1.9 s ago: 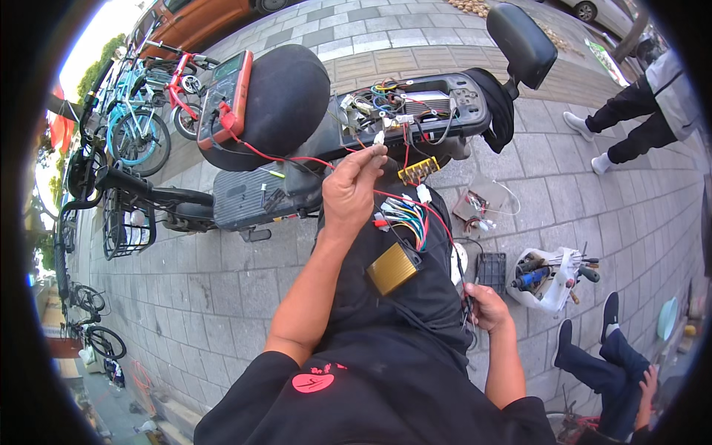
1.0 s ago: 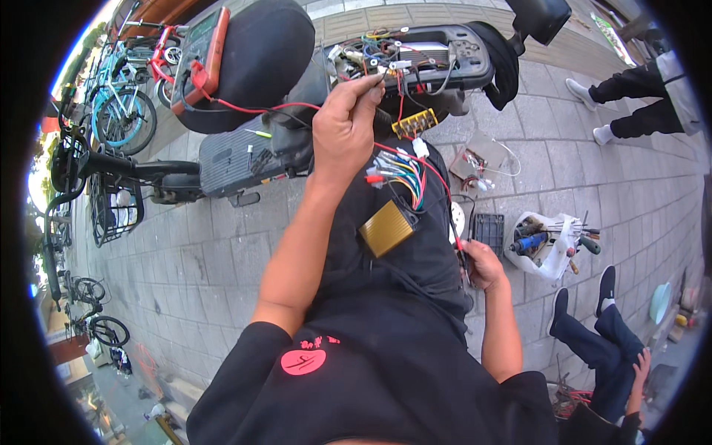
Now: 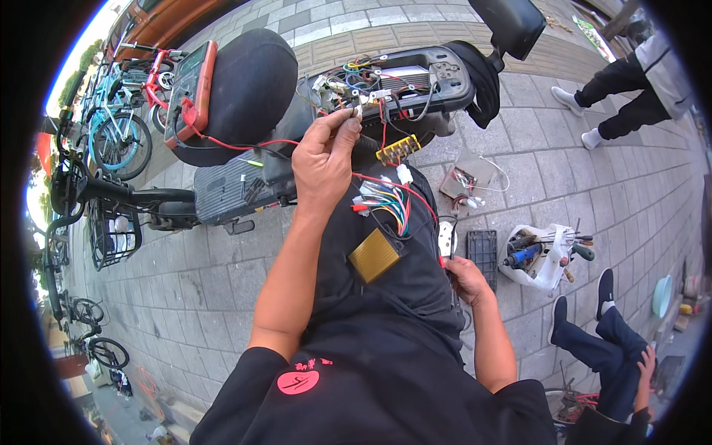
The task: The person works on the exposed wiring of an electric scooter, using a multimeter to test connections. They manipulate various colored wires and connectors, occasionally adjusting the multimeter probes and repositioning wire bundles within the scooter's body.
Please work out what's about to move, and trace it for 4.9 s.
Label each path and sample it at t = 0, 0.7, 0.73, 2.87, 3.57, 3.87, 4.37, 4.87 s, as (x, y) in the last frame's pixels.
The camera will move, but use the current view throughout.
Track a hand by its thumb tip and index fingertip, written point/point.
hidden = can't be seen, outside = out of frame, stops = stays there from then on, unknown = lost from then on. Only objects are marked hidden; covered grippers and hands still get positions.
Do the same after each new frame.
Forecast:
red and black multimeter probes: (444, 264) (443, 263) (444, 262) (443, 259) (442, 252) (441, 246) stops
right hand: (442, 259)/(441, 264) (441, 258)/(435, 261) (441, 257)/(435, 260) (440, 257)/(437, 262) (437, 253)/(433, 258) stops

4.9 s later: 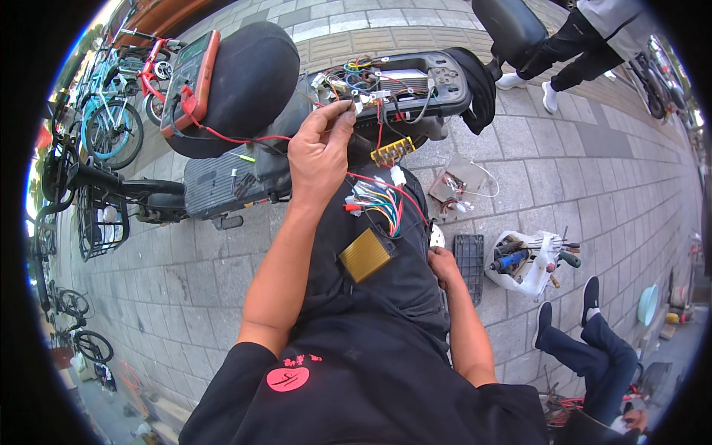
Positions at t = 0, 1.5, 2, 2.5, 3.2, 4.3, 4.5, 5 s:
left hand: (348, 116)/(349, 106) (350, 118)/(349, 106) (349, 117)/(348, 107) (348, 118)/(349, 107) (347, 116)/(349, 108) (352, 115)/(350, 105) (354, 115)/(352, 103) (357, 131)/(359, 121)

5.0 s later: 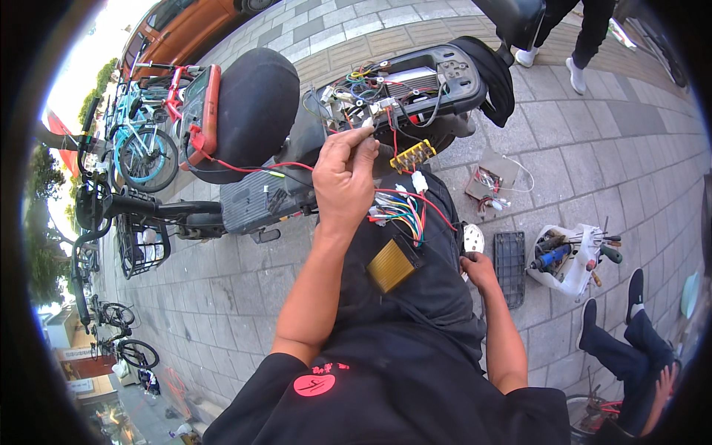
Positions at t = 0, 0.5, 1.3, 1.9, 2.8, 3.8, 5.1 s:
small white wire connector: (368, 125) (370, 117) (383, 105) (377, 114) (370, 126) stops
left hand: (368, 142)/(369, 131) (370, 129)/(369, 118) (371, 120)/(374, 109) (365, 127)/(361, 110) (366, 160)/(368, 145) (397, 150)/(405, 145) (402, 158)/(405, 144)
right hand: (460, 260)/(463, 259) (463, 257)/(465, 255) (455, 253)/(456, 251) (416, 264)/(432, 255) (451, 144)/(452, 140) (438, 141)/(436, 143) (434, 183)/(433, 183)

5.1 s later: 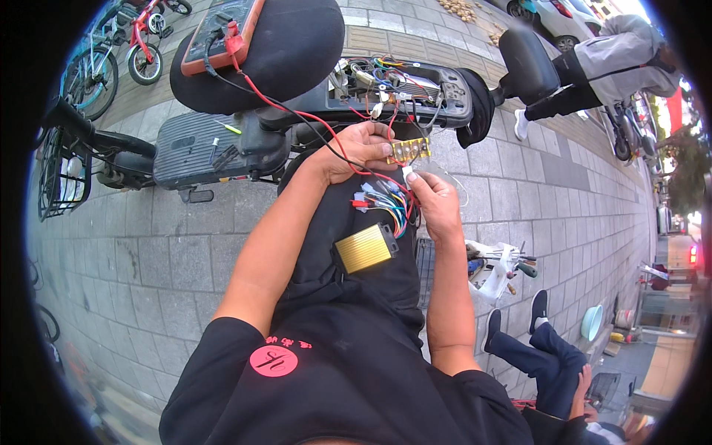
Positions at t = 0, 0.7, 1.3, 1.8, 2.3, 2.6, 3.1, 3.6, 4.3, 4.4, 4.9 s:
left hand: (391, 147)/(392, 137) (398, 122)/(396, 122) (393, 126)/(392, 123) (396, 128)/(394, 120) (400, 127)/(400, 131) (400, 122)/(400, 126) (396, 124)/(398, 124) (391, 125)/(395, 124) (389, 125)/(392, 125) (389, 126)/(392, 126) (393, 127)/(398, 125)
right hand: (411, 177)/(404, 177) (412, 182)/(408, 182) (415, 183)/(409, 186) (414, 180)/(409, 182) (417, 181)/(412, 182) (417, 182)/(411, 183) (415, 181)/(409, 186) (412, 179)/(406, 184) (413, 173)/(410, 176) (425, 162)/(423, 164) (403, 117)/(412, 111)

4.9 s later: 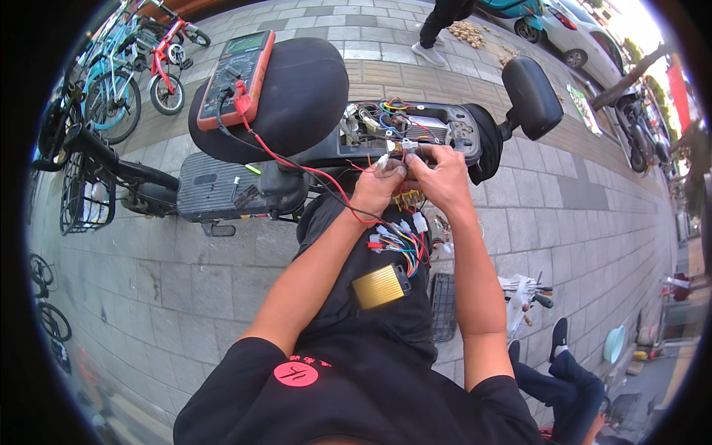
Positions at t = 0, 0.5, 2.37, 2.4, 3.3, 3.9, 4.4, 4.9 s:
small white wire connector: (383, 161) (393, 160) (396, 154) (396, 154) (385, 157) (388, 147) stops

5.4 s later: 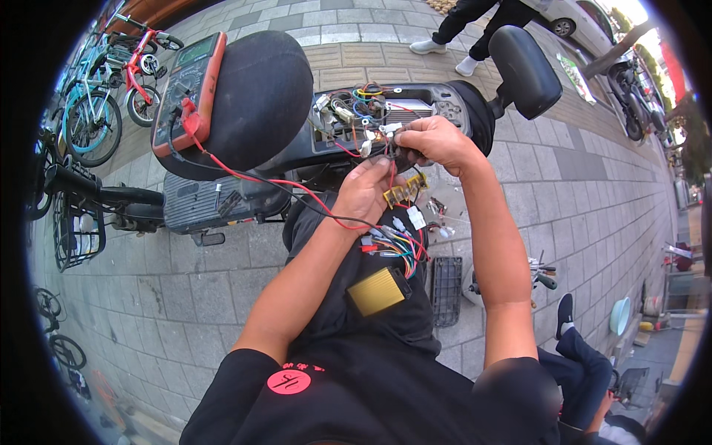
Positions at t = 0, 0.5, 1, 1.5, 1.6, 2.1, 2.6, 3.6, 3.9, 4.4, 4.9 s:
small white wire connector: (366, 148) (361, 145) (353, 147) (358, 147) (363, 146) (360, 153) (356, 155) (354, 157) (343, 152) (326, 126) (324, 106)
left hand: (383, 160)/(390, 160) (383, 160)/(389, 158) (387, 163)/(393, 157) (387, 163)/(392, 158) (387, 163)/(392, 158) (388, 163)/(393, 158) (390, 163)/(396, 157) (384, 158)/(379, 153) (355, 149)/(351, 139) (337, 123)/(339, 112) (340, 105)/(337, 96)
right hand: (397, 140)/(397, 147) (396, 138)/(391, 146) (393, 140)/(391, 147) (393, 137)/(394, 145) (395, 138)/(395, 146) (394, 145)/(396, 151) (394, 147)/(394, 153) (385, 142)/(391, 147) (389, 142)/(394, 146) (396, 139)/(398, 141) (390, 141)/(383, 141)

